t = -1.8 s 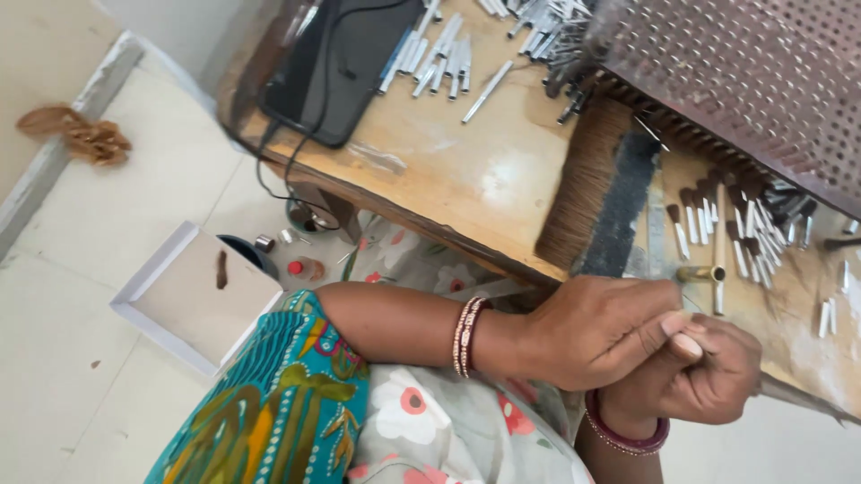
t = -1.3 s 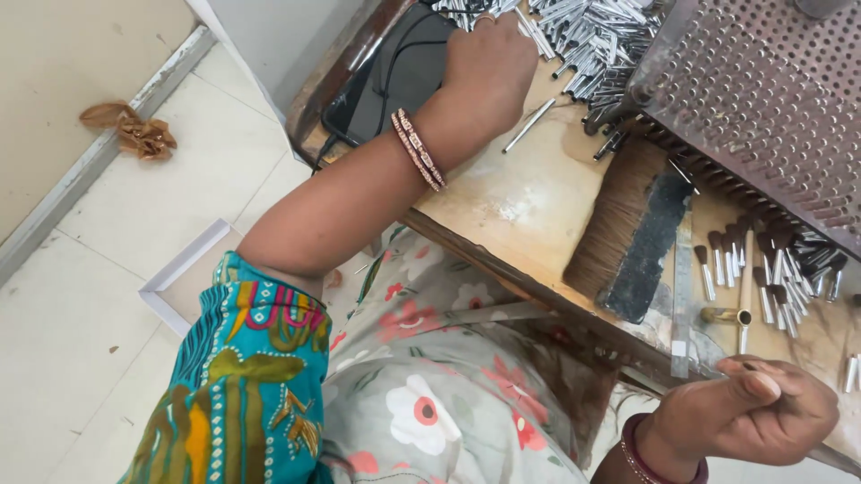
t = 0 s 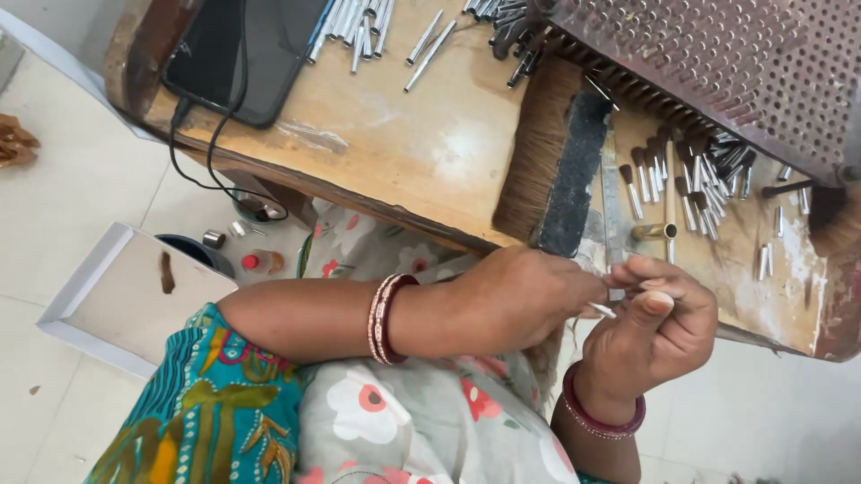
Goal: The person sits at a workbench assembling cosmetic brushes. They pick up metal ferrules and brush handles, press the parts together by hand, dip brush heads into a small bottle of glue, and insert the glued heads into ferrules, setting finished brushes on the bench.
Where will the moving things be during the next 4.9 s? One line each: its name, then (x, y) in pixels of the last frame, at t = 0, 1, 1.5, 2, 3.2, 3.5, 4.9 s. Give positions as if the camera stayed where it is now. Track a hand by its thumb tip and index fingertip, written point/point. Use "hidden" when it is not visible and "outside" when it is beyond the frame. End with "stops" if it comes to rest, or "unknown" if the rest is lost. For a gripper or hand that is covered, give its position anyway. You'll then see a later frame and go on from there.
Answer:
wooden-handled push rod: (670, 199) (670, 199) (670, 199) (670, 199) (617, 310) (613, 304) (680, 219)
silver metal ferrule: (601, 309) (611, 305) (601, 298) (599, 305) (557, 196) (562, 209) (576, 321)
left hand: (588, 323)/(594, 303) (588, 303)/(604, 282) (584, 300)/(595, 281) (585, 312)/(597, 298) (551, 207)/(559, 204) (561, 224)/(564, 223) (565, 246)/(571, 259)
right hand: (655, 301)/(652, 288) (619, 314)/(634, 313) (636, 307)/(653, 301) (609, 377)/(652, 285) (633, 345)/(645, 343) (626, 335)/(639, 336) (573, 348)/(584, 324)

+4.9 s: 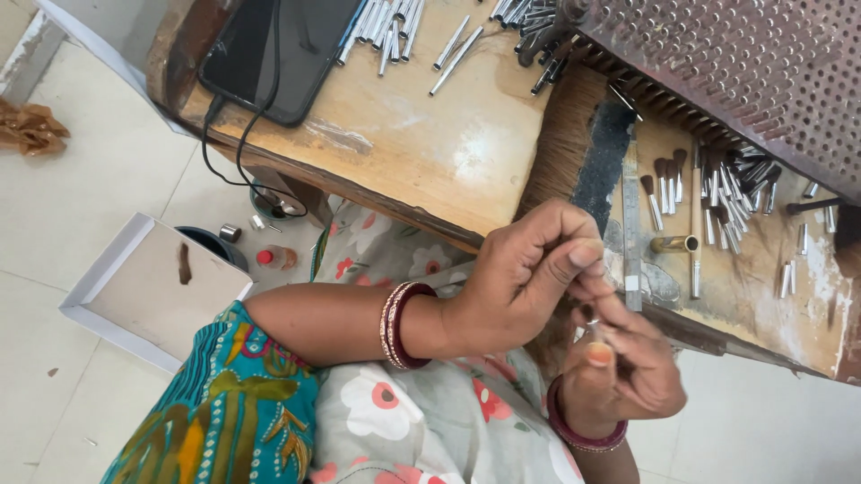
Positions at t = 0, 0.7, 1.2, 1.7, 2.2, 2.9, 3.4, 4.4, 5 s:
silver metal ferrule: (589, 320) (614, 317) (598, 314) (588, 311) (617, 306) (631, 336) (697, 313) hidden hidden
tuft of brown bristles: hidden (614, 301) (621, 295) (628, 290) (634, 284) (629, 314) (695, 291) hidden hidden
tuft of brown bristles: hidden hidden hidden hidden hidden hidden hidden (556, 221) (621, 252)
left hand: (582, 244)/(587, 257) (617, 329)/(612, 313) (600, 284)/(597, 289) (588, 272)/(581, 286) (615, 317)/(606, 311) (560, 359)/(553, 347) (587, 359)/(584, 332) (531, 229)/(541, 206) (545, 238)/(548, 197)
right hand: (586, 347)/(597, 323) (603, 325)/(612, 305) (590, 326)/(599, 312) (578, 325)/(590, 310) (569, 339)/(585, 333) (637, 343)/(642, 339) (688, 316)/(696, 315) (561, 228)/(578, 237) (631, 265)/(651, 268)

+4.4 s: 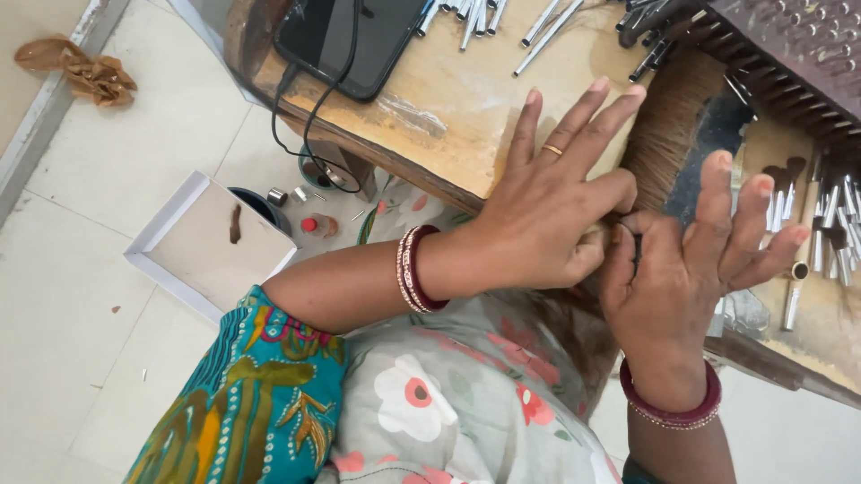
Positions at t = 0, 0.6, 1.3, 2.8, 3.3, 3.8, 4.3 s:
brass shaping cup: (794, 270) (794, 270) (794, 270) hidden (774, 285) (764, 283) (756, 285)
tuft of brown bristles: (619, 223) (691, 265) (684, 317) hidden hidden hidden hidden
left hand: (592, 230)/(608, 206) (611, 243)/(621, 199) (677, 304)/(659, 298) (729, 296)/(823, 232) (703, 221)/(707, 187) (635, 156)/(620, 159) (631, 157)/(618, 149)
right hand: (622, 231)/(639, 242) (703, 282)/(723, 286) (718, 330)/(720, 322) (726, 299)/(789, 271) (723, 267)/(749, 268) (717, 270)/(748, 278) (713, 268)/(746, 280)

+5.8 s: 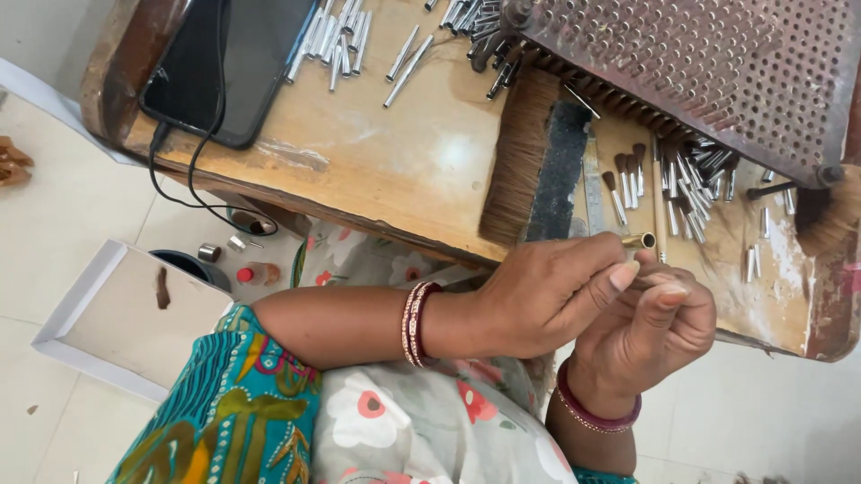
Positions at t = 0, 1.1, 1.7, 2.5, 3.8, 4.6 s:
silver metal ferrule: hidden hidden (482, 43) (568, 284) (559, 296) (541, 293)
tuft of brown bristles: (643, 280) (667, 309) (637, 308) (597, 293) hidden hidden
left hand: (631, 281)/(606, 283) outside (487, 48)/(501, 36) (547, 285)/(559, 264) (543, 300)/(555, 284) (536, 306)/(547, 292)
right hand: (673, 300)/(650, 293) (664, 305)/(663, 300) (632, 310)/(632, 300) (621, 306)/(604, 290) (598, 305)/(609, 293) (563, 325)/(572, 307)

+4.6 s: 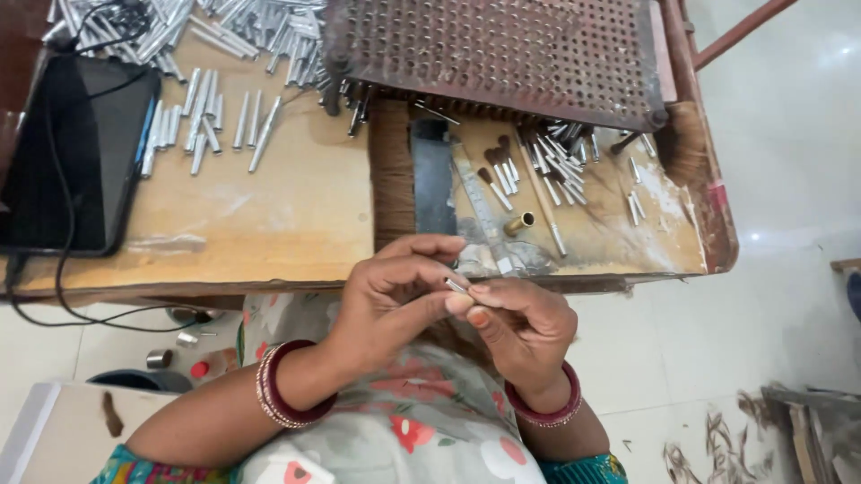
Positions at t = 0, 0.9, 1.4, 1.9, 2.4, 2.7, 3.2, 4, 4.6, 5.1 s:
wooden-handled push rod: (542, 199) (519, 285) (493, 276) (488, 193) stops
silver metal ferrule: (457, 286) (397, 196) (408, 217) (475, 285) (471, 304) (467, 308) (481, 299) (531, 309) (510, 316) hidden
tuft of brown bristles: hidden hidden hidden (468, 267) (475, 270) (479, 272) (485, 275) (523, 289) (516, 294) hidden
left hand: (455, 301)/(460, 285) (392, 207)/(398, 202) (407, 230)/(413, 234) (466, 294)/(452, 292) (443, 285)/(450, 279) (442, 278)/(445, 282) (469, 312)/(466, 309) (473, 343)/(461, 348) (511, 328)/(505, 329) (406, 238)/(387, 186)
right hand: (487, 310)/(493, 289) (537, 302)/(553, 293) (516, 290)/(525, 289) (476, 316)/(492, 277) (468, 319)/(484, 293) (469, 322)/(485, 301) (476, 330)/(495, 318) (538, 312)/(538, 311) (494, 333)/(511, 342) (594, 206)/(625, 179)

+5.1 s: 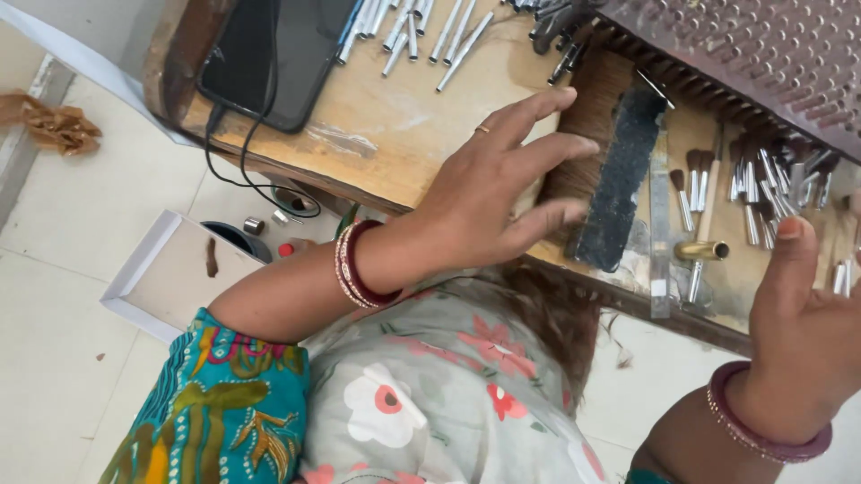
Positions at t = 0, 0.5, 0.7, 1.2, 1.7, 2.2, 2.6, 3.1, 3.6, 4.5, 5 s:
tuft of brown bristles: hidden hidden hidden (575, 215) (637, 257) (675, 290) (746, 251) hidden hidden hidden hidden
left hand: (574, 213)/(584, 151) (609, 236)/(607, 146) (565, 193)/(538, 112) (559, 231)/(554, 209) (613, 261)/(579, 257) (663, 287)/(647, 283) (698, 256)/(770, 184) (691, 263)/(761, 195) (629, 177)/(624, 156) (564, 148)/(552, 136) (571, 151)/(556, 145)
right hand: (784, 259)/(840, 244) (617, 245)/(644, 243) (584, 228)/(599, 223) (579, 214)/(593, 225) (637, 267)/(668, 268) (682, 294)/(687, 283) (736, 242)/(730, 252) (707, 259)/(720, 254) (726, 251)/(766, 239) (666, 250)/(706, 258) (705, 243)/(731, 236)

